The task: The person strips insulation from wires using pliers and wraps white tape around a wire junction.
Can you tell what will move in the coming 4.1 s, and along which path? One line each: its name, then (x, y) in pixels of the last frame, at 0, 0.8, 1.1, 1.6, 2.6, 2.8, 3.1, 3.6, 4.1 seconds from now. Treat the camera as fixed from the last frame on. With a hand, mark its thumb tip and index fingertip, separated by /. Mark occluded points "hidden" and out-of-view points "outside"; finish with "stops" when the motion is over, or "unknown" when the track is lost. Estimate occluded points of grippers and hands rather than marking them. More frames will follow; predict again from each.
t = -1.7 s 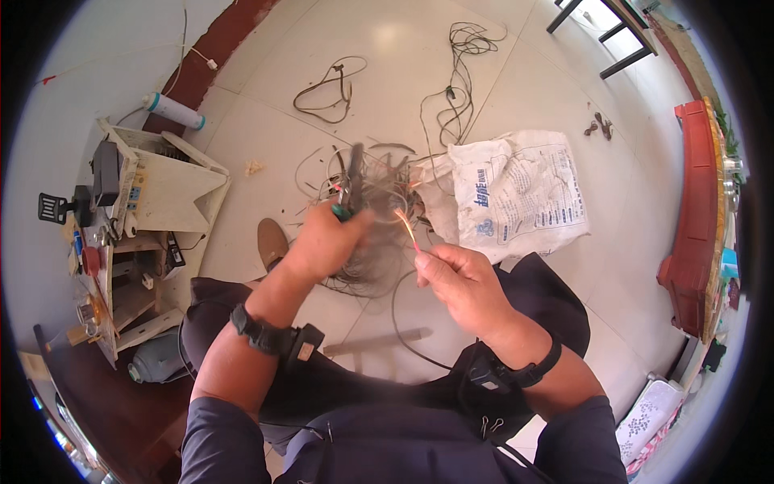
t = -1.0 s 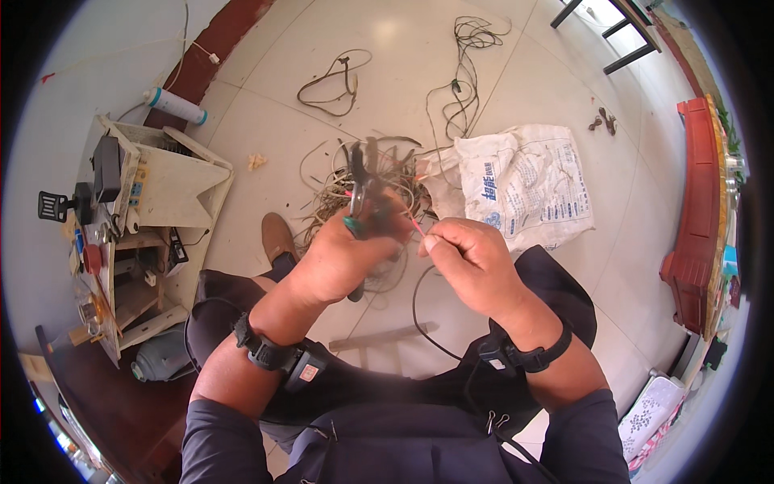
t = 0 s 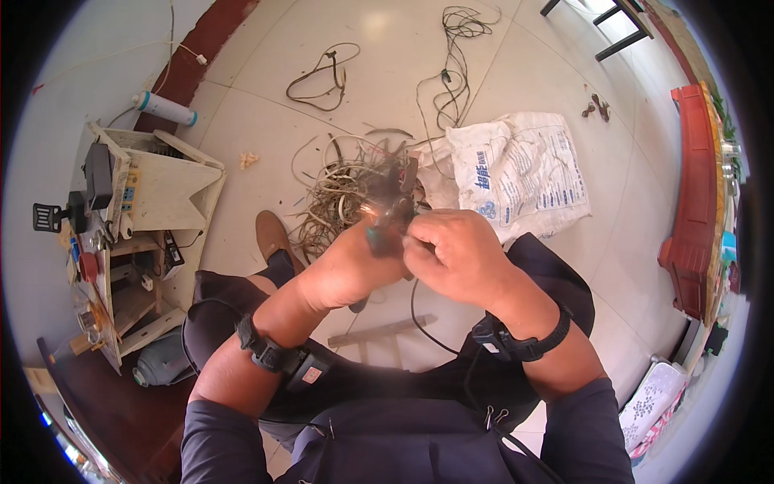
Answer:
green-handled pliers: (389, 208) (398, 211) (393, 208) (398, 210) (399, 210) (399, 210) (402, 214) (284, 147) (351, 193)
thin wire with bare copper end: (389, 225) (384, 211) (379, 204) (381, 204) (384, 205) (386, 204) (390, 202) (397, 263) (425, 210)
left hand: (407, 267)/(414, 246) (411, 254)/(409, 233) (410, 250)/(407, 227) (413, 247)/(404, 224) (407, 242)/(402, 223) (402, 239)/(401, 218) (401, 238)/(402, 219) (340, 169)/(343, 178) (378, 210)/(379, 214)
right hand: (412, 245)/(429, 248) (410, 238)/(423, 241) (411, 235)/(425, 240) (408, 235)/(423, 242) (408, 230)/(421, 243) (406, 230)/(414, 244) (405, 234)/(411, 250) (410, 273)/(425, 286) (440, 237)/(433, 261)

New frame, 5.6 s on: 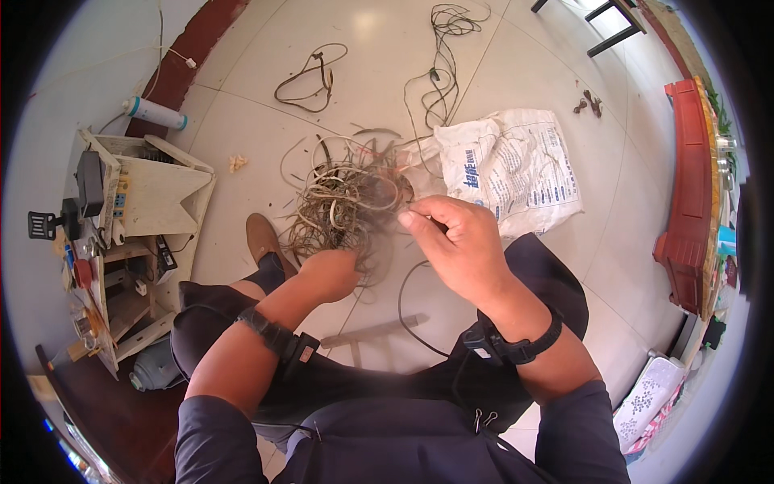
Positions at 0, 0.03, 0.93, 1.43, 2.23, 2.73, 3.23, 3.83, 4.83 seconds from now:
thin wire with bare copper end: (403, 206) (403, 206) (467, 184) (575, 138) hidden hidden hidden hidden hidden
white sheathed cable: (353, 185) (353, 185) (353, 185) (353, 185) (402, 226) (333, 326) (364, 242) (423, 189) (420, 153)
tangled bunch of thin wires: (341, 218) (341, 218) (341, 218) (363, 229) (392, 367) outside outside (377, 241) (312, 141)
left hand: (359, 276)/(349, 265) (358, 278)/(348, 268) (333, 196)/(333, 179) (352, 249)/(351, 240) (377, 207)/(372, 220) unknown
right hand: (412, 217)/(413, 215) (411, 218)/(412, 216) (459, 207)/(438, 218) (576, 151)/(544, 152) unknown

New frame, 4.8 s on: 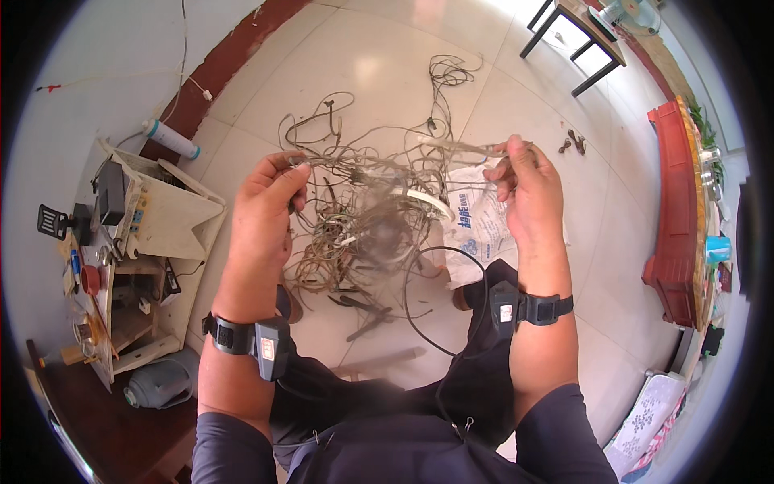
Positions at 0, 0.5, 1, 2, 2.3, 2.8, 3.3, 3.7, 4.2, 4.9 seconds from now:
white sheathed cable: (423, 196) (431, 168) (388, 189) (382, 186) (370, 193) (369, 193) (373, 197) (394, 198) (400, 238) (405, 286)
tangled bunch of thin wires: (351, 181) (355, 241) stops
left hand: (302, 168)/(305, 159) (356, 212)/(347, 181) (363, 193)/(364, 189) (381, 201)/(375, 194) (395, 215)/(391, 239) (380, 203)/(372, 237) (364, 198)/(366, 235) (396, 206)/(400, 233) (419, 295)/(404, 301) (418, 351)/(387, 354)
right hand: (511, 138)/(495, 153) (496, 145)/(473, 161) (434, 173)/(421, 187) (418, 199)/(411, 206) (424, 210)/(421, 209) (440, 224)/(437, 217) (451, 205)/(452, 203) (444, 209)/(428, 187) (422, 292)/(442, 305) (435, 357)/(452, 354)

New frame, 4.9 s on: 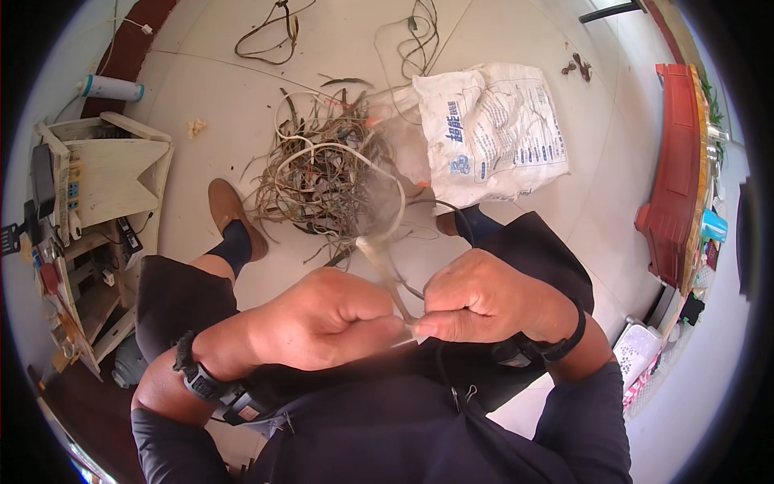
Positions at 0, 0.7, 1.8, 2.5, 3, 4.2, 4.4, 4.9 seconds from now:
white sheathed cable: (377, 240) (388, 167) (325, 172) (327, 197) (339, 178) (337, 157) (332, 173) (326, 186)
left hand: (398, 330)/(356, 333) (356, 192)/(383, 212) (279, 169)/(284, 158) (268, 170)/(271, 160) (261, 160)/(268, 147) (270, 155)/(287, 157) (261, 144)/(269, 157) (260, 159)/(260, 173)
right hand: (422, 333)/(444, 324) (396, 203)/(385, 225) (321, 226)/(321, 244) (319, 254)/(329, 267) (332, 257)/(336, 265) (360, 184)/(347, 199) (329, 217)/(325, 237) (317, 244)/(323, 268)

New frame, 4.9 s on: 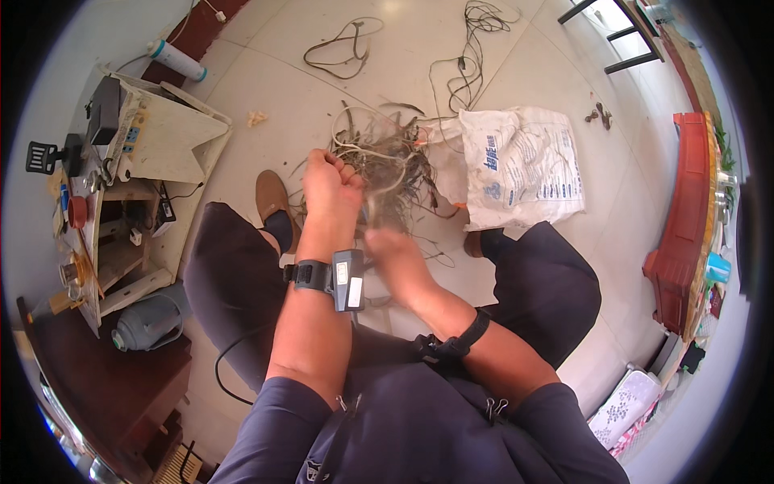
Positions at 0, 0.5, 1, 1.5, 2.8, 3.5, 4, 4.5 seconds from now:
white sheathed cable: (387, 184) (415, 176) (412, 164) (417, 164) (387, 154) (398, 167) (390, 180) (403, 165)
left hand: (329, 152)/(329, 163) (350, 146)/(368, 151) (395, 165)/(413, 168) (392, 159)/(413, 162) (398, 172)/(409, 180) (351, 150)/(365, 150) (336, 156)/(345, 157) (365, 166)/(380, 172)
right hand: (372, 231)/(371, 255) (417, 209)/(405, 228) (419, 187)/(413, 196) (442, 182)/(432, 187) (414, 194)/(415, 199) (387, 214)/(382, 227) (367, 225)/(372, 238) (401, 201)/(390, 209)

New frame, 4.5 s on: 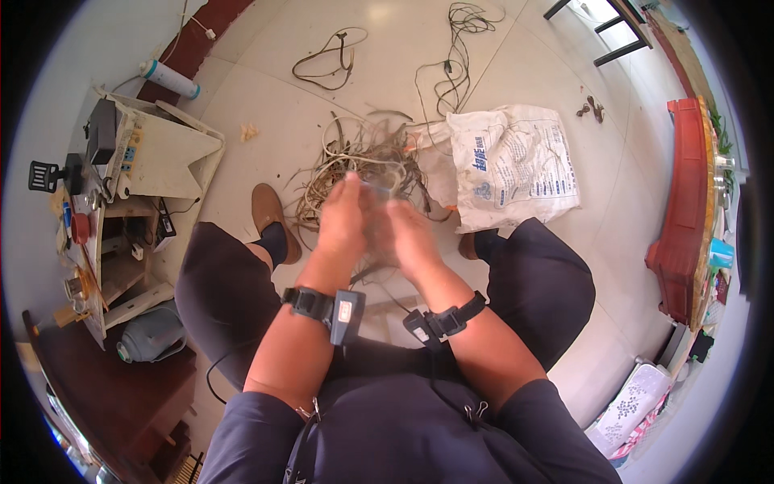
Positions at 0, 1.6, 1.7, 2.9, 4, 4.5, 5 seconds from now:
white sheathed cable: (387, 172) (406, 170) (406, 170) (404, 171) (382, 170) (382, 163) (384, 164)
left hand: (350, 175)/(365, 180) (381, 210)/(391, 218) (377, 208)/(388, 217) (387, 210)/(398, 220) (388, 206)/(393, 205) (369, 199)/(376, 194) (377, 208)/(381, 209)
right hand: (387, 207)/(377, 215) (405, 194)/(402, 163) (404, 195)/(402, 163) (407, 202)/(400, 169) (429, 195)/(433, 187) (411, 218)/(406, 207) (418, 211)/(419, 198)

